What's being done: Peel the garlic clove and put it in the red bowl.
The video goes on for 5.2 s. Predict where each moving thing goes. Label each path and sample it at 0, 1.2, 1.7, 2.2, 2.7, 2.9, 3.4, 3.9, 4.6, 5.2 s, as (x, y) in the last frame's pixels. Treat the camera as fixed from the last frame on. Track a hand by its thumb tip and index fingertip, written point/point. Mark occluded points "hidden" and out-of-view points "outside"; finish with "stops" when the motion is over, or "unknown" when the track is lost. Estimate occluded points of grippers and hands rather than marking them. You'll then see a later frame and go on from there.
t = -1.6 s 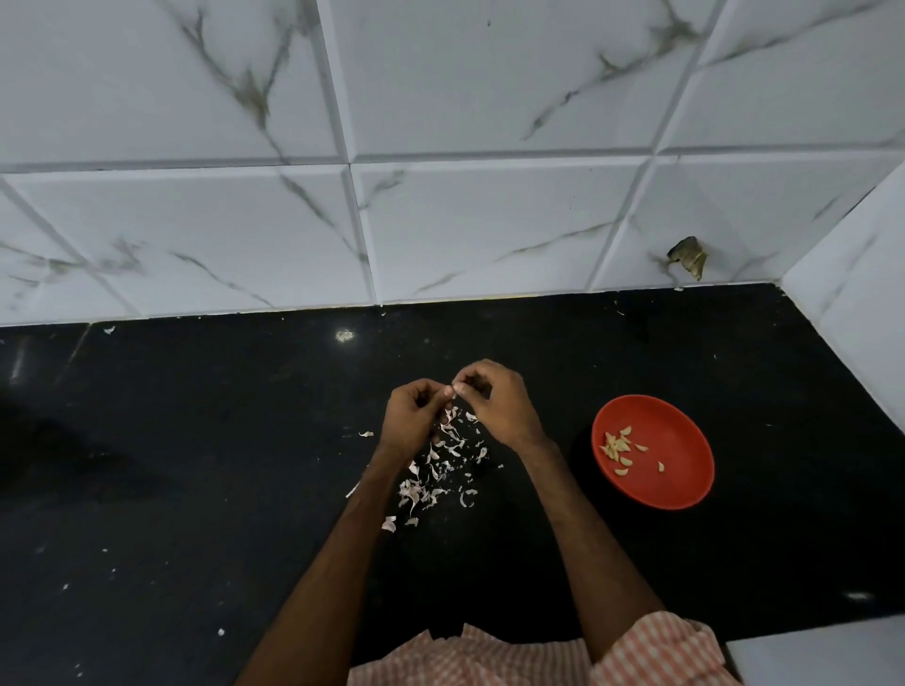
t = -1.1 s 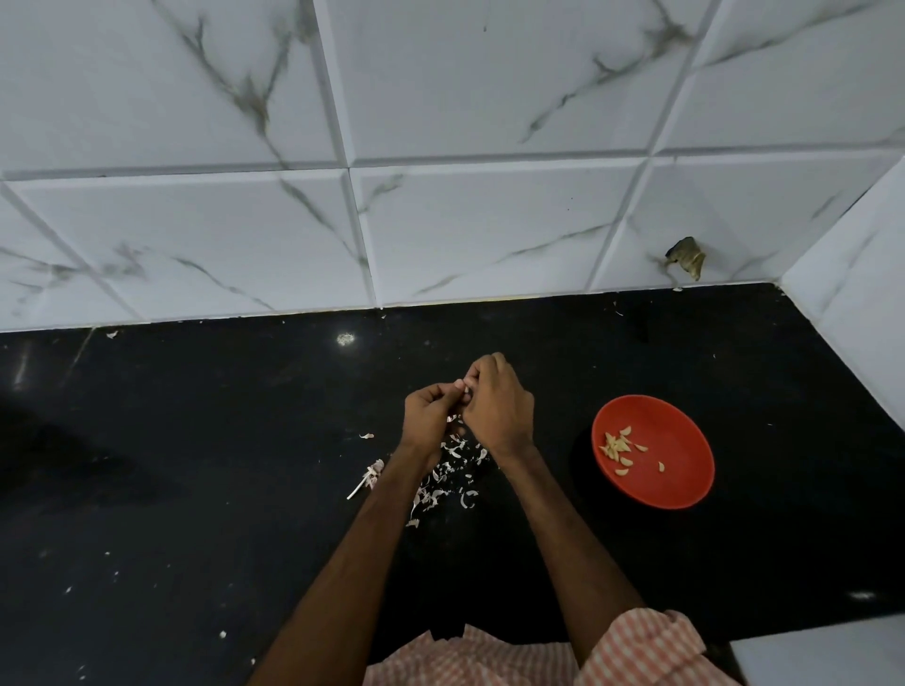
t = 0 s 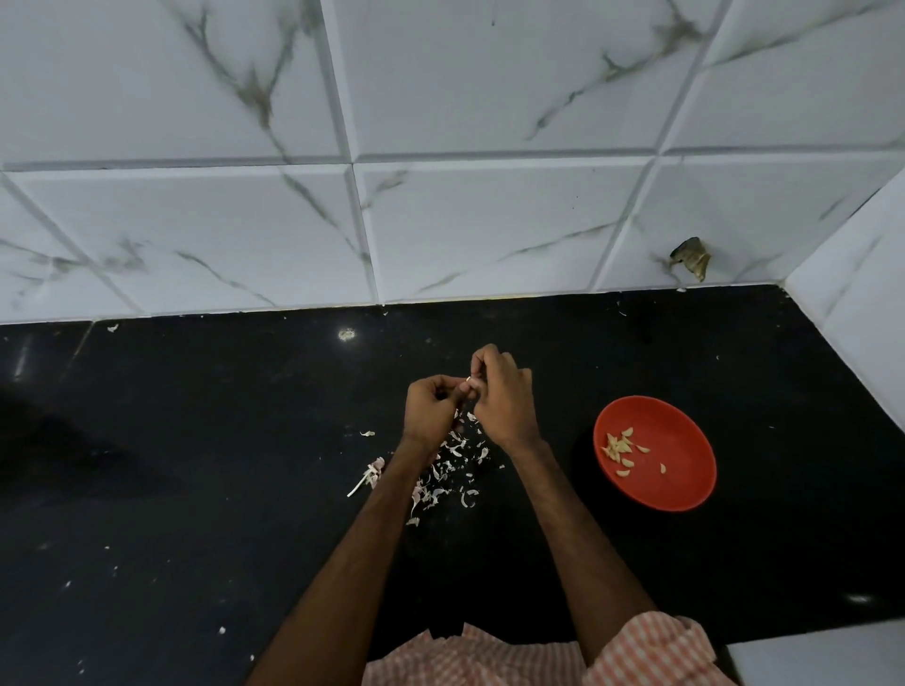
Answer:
garlic clove: (468, 380) (460, 372) (449, 367) (462, 377) (463, 374) (463, 379) (467, 379) (461, 368) stops
left hand: (464, 388)/(468, 390) (458, 378)/(468, 380) (447, 372)/(455, 371) (457, 383)/(460, 384) (456, 379)/(460, 382) (457, 379)/(459, 385) (461, 382)/(467, 385) (458, 376)/(464, 376) (460, 380)/(465, 375) (460, 371)/(467, 363)

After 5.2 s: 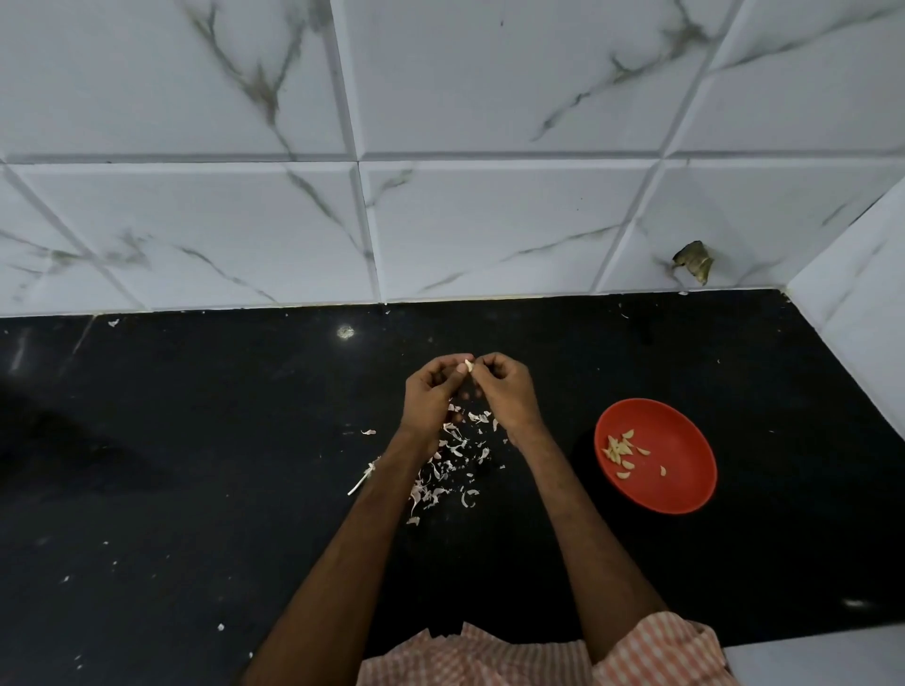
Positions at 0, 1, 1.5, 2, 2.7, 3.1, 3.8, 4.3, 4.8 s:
garlic clove: (468, 365) (466, 369) (457, 373) (452, 380) (507, 412) (624, 434) hidden hidden hidden
bunch of papery garlic skins: (447, 465) (447, 465) (447, 465) (447, 465) (447, 465) (447, 465) (447, 465) (446, 459) (425, 468)
left hand: (463, 371)/(469, 363) (461, 374)/(466, 371) (452, 377)/(456, 368) (454, 387)/(449, 378) (491, 406)/(502, 399) (603, 445)/(620, 424) (466, 444)/(477, 416) (431, 468)/(430, 469) (399, 443)/(396, 436)
right hand: (472, 367)/(468, 373) (462, 371)/(472, 374) (474, 374)/(478, 370) (481, 395)/(476, 396) (553, 384)/(495, 373) (677, 419)/(629, 393) (532, 432)/(526, 406) (482, 474)/(462, 458) (406, 516)/(409, 484)

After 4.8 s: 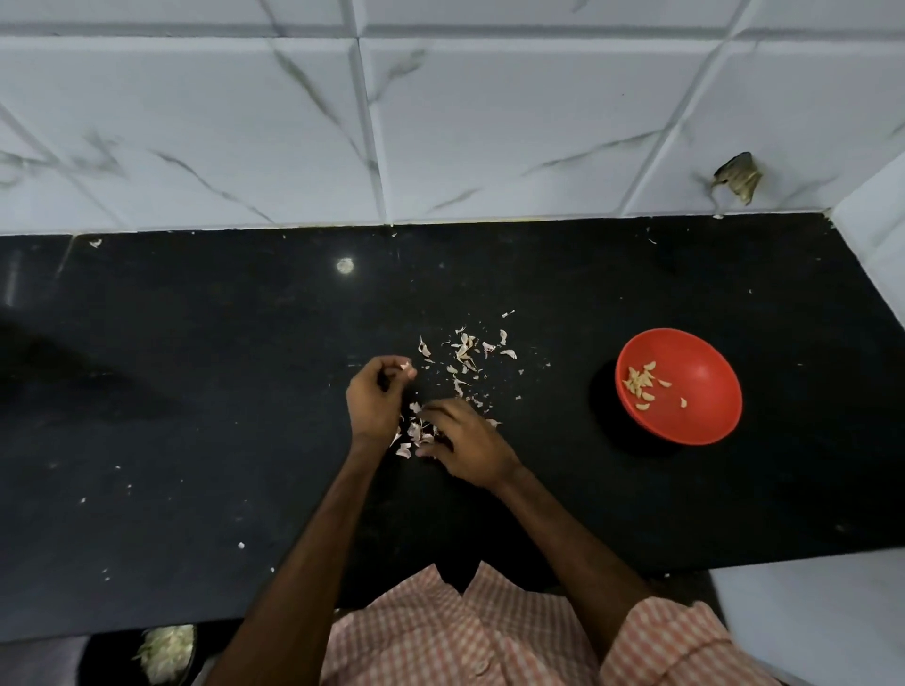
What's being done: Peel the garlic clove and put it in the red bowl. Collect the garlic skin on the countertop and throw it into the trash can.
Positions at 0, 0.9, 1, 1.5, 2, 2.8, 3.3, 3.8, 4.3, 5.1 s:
bunch of papery garlic skins: (441, 397) (433, 390) (431, 396) (435, 398) (440, 398) (442, 391) (434, 399) (415, 403) (405, 366) (359, 387)
left hand: (412, 373)/(409, 366) (387, 400)/(377, 385) (395, 410)/(386, 391) (385, 396)/(389, 381) (356, 399)/(359, 368) (383, 374)/(367, 344) (386, 354)/(402, 339) (323, 369)/(347, 355) (282, 375)/(330, 357) (317, 354)/(374, 344)
right hand: (420, 445)/(423, 414) (425, 413)/(418, 410) (431, 400)/(428, 396) (465, 396)/(445, 383) (515, 388)/(529, 361) (486, 386)/(507, 365) (450, 345)/(447, 328) (378, 435)/(431, 360) (392, 369)/(392, 366) (357, 361)/(338, 378)

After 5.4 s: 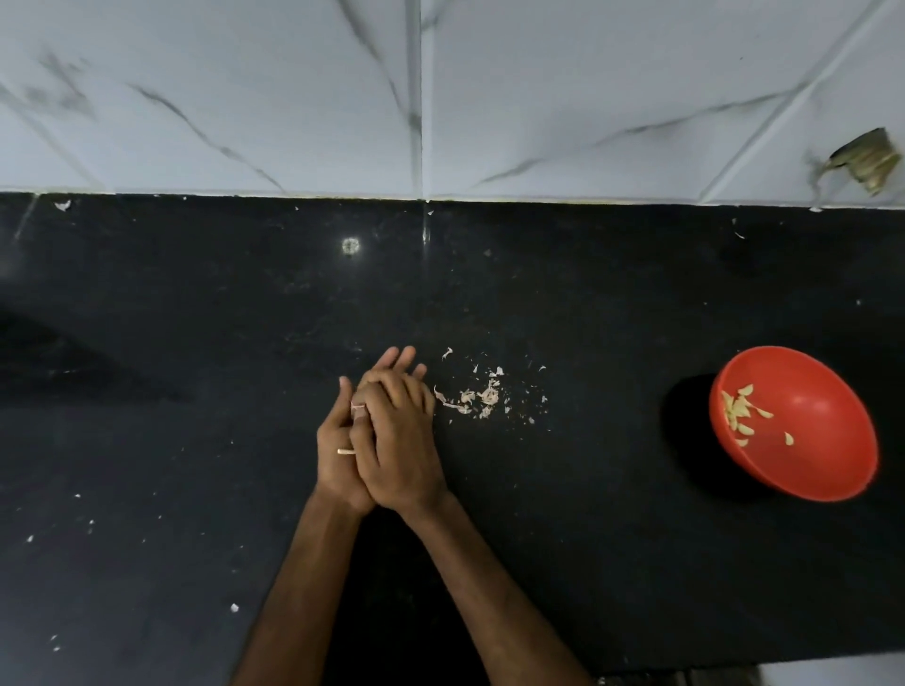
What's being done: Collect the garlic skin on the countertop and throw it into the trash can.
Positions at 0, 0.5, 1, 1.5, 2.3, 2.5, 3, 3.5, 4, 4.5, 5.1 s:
bunch of papery garlic skins: (358, 424) (354, 418) (302, 446) (313, 462) (324, 453) (334, 468) (238, 459) (209, 483) (290, 489) (315, 490) (233, 478)
left hand: (355, 384)/(399, 368) (367, 377)/(369, 399) (303, 400)/(290, 436) (309, 418)/(300, 453) (338, 418)/(335, 442) (350, 426)/(350, 446) (238, 408)/(221, 447) (208, 434)/(191, 473) (293, 438)/(281, 468) (326, 436)/(310, 469) (235, 430)/(216, 463)
right hand: (362, 409)/(358, 397) (369, 385)/(378, 335) (387, 375)/(396, 344) (478, 439)/(458, 433) (352, 463)/(333, 464) (361, 455)/(335, 449) (420, 427)/(481, 371) (382, 479)/(368, 448) (400, 457)/(371, 453) (372, 512)/(330, 472) (302, 378)/(309, 336)

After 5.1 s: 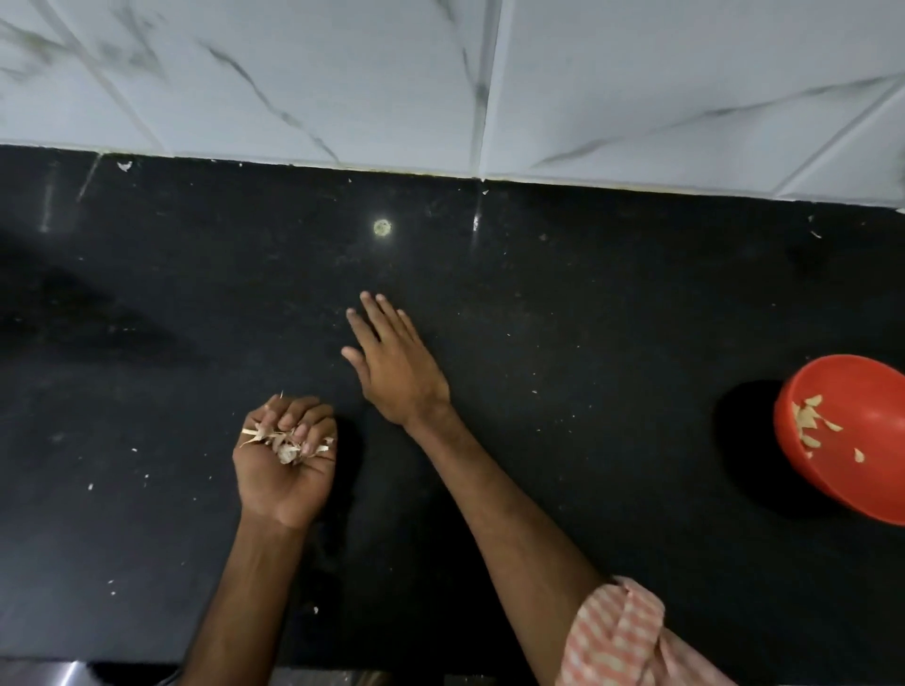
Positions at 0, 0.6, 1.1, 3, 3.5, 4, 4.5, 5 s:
bunch of papery garlic skins: (287, 446) (354, 439) (391, 433) hidden (282, 448) (261, 456) (261, 465) (255, 457)
left hand: (289, 399)/(270, 429) (353, 394)/(339, 423) (399, 395)/(391, 427) unknown
right hand: (351, 352)/(359, 311) (482, 462)/(461, 453) (411, 465)/(390, 449) (316, 440)/(275, 368) (401, 451)/(455, 393) (392, 460)/(436, 382) (378, 417)/(432, 324) (362, 441)/(430, 329)

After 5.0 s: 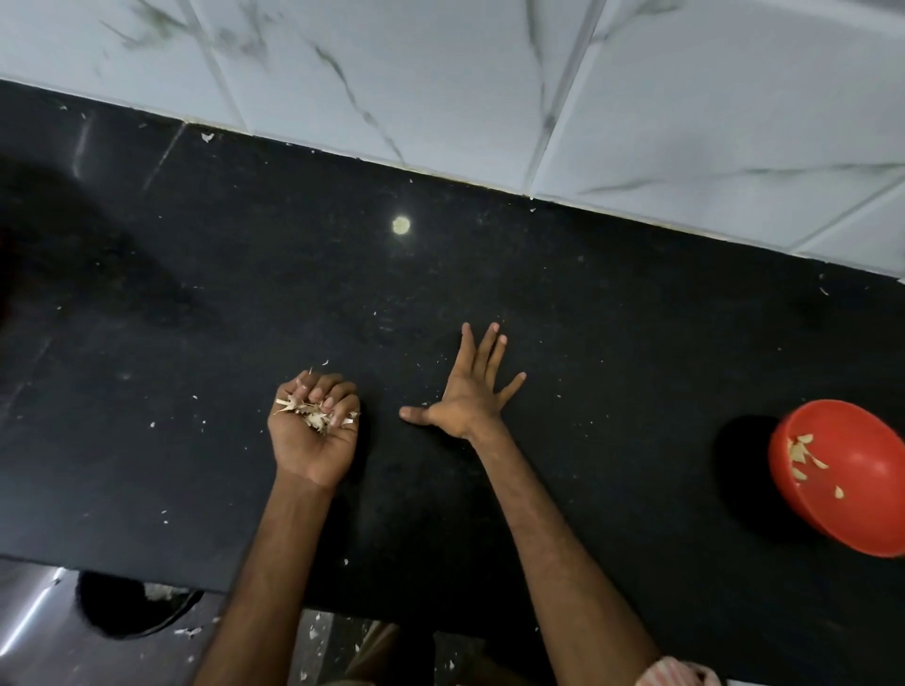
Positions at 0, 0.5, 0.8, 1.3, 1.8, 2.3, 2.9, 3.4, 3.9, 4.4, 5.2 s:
bunch of papery garlic skins: (315, 416) (316, 408) (267, 419) (276, 406) (326, 408) (332, 417) (343, 419) (369, 402) (384, 405) (380, 413) (300, 445)
left hand: (312, 374)/(300, 403) (315, 369)/(303, 395) (272, 374)/(255, 402) (285, 363)/(268, 389) (330, 369)/(314, 393) (334, 378)/(321, 404) (343, 377)/(331, 404) (372, 360)/(357, 388) (386, 363)/(373, 388) (383, 370)/(368, 396) (309, 398)/(293, 424)
right hand: (400, 418)/(472, 326) (472, 417)/(517, 380) (365, 337)/(422, 307) (363, 362)/(386, 322) (492, 361)/(539, 338) (509, 377)/(504, 365) (499, 397)/(559, 330) (491, 394)/(566, 334) (531, 368)/(599, 334) (498, 391)/(580, 340) (423, 404)/(467, 356)

